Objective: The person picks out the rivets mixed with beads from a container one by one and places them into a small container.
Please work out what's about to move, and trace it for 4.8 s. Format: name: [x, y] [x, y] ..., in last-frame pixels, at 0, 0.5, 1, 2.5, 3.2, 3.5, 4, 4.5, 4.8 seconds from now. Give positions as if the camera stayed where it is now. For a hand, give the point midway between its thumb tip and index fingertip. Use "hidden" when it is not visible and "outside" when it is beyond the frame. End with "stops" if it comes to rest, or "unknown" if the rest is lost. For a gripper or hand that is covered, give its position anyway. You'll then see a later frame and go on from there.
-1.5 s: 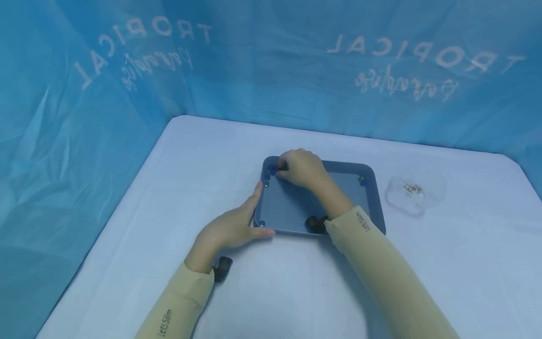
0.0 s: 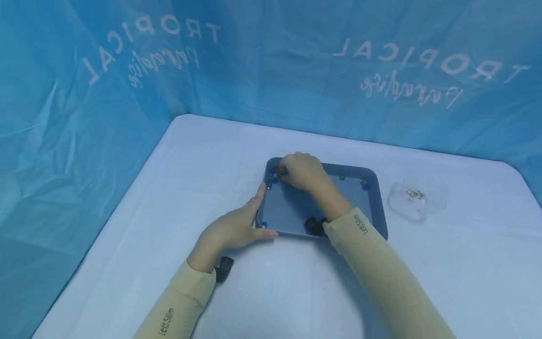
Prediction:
small metal rivet: hidden hidden [306, 160] [374, 141] [436, 147] [445, 153] [457, 169] hidden hidden
right hand: [280, 176] [285, 178] [301, 164] [375, 145] [438, 149] [446, 156] [445, 172] [442, 177] [433, 167]

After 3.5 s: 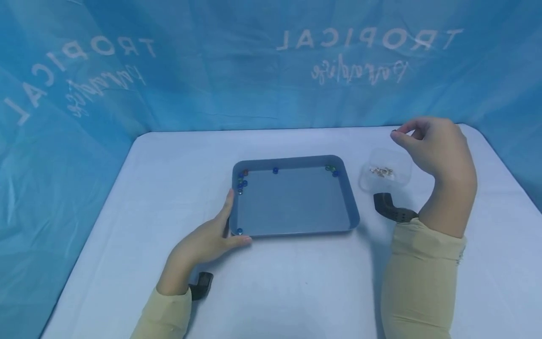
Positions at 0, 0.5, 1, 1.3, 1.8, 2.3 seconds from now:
small metal rivet: [395, 131] [410, 145] hidden hidden hidden hidden
right hand: [396, 134] [400, 149] [399, 154] [388, 146] [296, 184] [264, 229]

